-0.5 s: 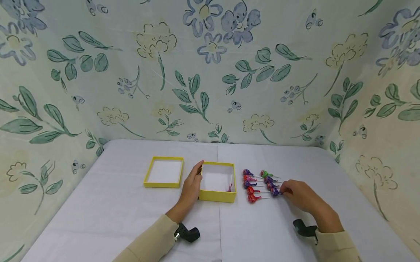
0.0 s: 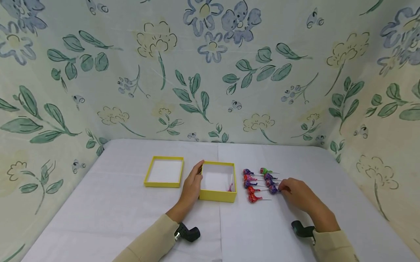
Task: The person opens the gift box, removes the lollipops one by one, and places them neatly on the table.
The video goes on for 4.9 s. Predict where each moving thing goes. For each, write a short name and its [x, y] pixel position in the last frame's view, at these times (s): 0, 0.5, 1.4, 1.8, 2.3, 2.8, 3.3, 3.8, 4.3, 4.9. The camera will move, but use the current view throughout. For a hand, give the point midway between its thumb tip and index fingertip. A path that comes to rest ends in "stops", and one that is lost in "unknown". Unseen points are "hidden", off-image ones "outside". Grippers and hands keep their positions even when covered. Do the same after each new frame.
right hand: [284, 193] [284, 192] [270, 189] [252, 180] [236, 172] [233, 176] [233, 180] [233, 185] [237, 189] [236, 190]

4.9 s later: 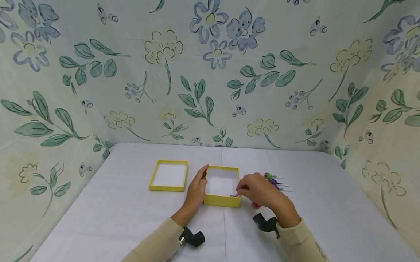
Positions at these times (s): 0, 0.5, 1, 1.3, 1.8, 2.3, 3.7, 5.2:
pink lollipop: [233, 196] [231, 194] [231, 192] [235, 190] [244, 182] [260, 189] [279, 202] [282, 204]
right hand: [241, 194] [244, 191] [245, 188] [250, 185] [264, 179] [281, 188] [299, 199] [300, 204]

